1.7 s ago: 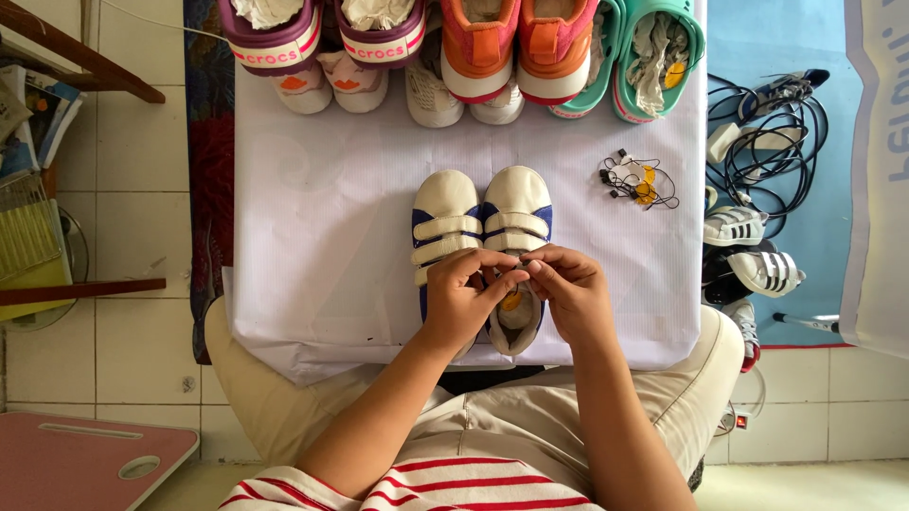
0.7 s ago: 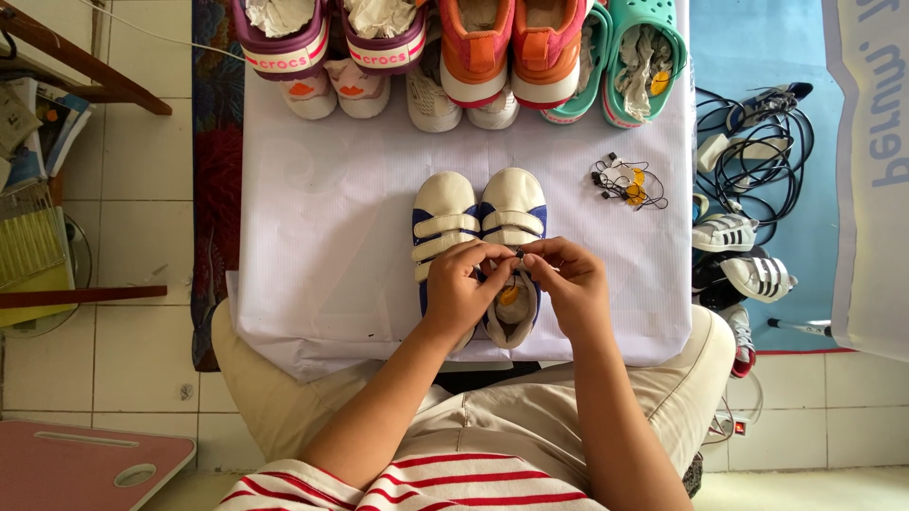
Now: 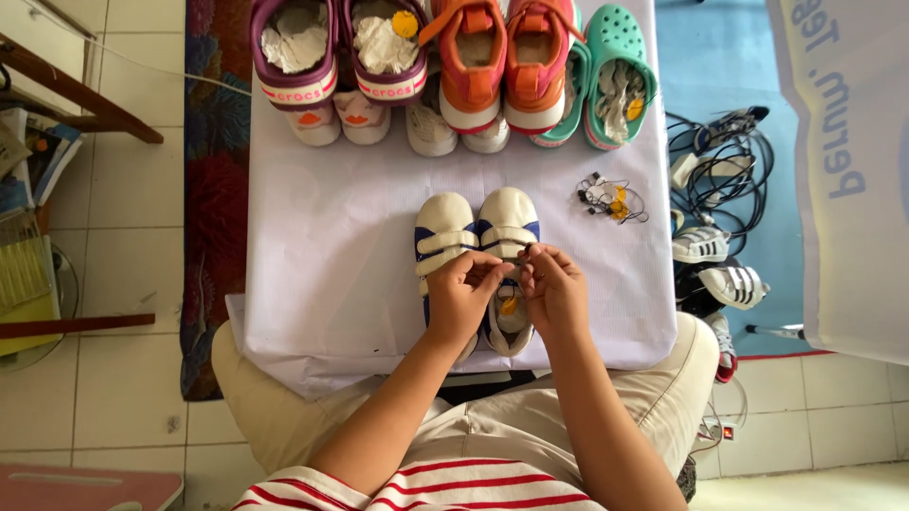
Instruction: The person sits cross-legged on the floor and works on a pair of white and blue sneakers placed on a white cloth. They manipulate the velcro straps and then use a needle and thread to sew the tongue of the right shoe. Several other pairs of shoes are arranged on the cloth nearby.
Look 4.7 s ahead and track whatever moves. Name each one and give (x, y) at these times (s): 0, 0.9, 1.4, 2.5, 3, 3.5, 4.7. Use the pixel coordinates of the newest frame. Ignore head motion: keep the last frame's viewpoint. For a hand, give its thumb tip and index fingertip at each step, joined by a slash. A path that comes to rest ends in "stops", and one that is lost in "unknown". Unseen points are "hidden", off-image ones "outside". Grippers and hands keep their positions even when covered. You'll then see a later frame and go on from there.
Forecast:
right hand: (534, 249)/(531, 250) (523, 250)/(522, 250) (524, 256)/(525, 257) (513, 269)/(513, 263) (515, 261)/(517, 252) stops

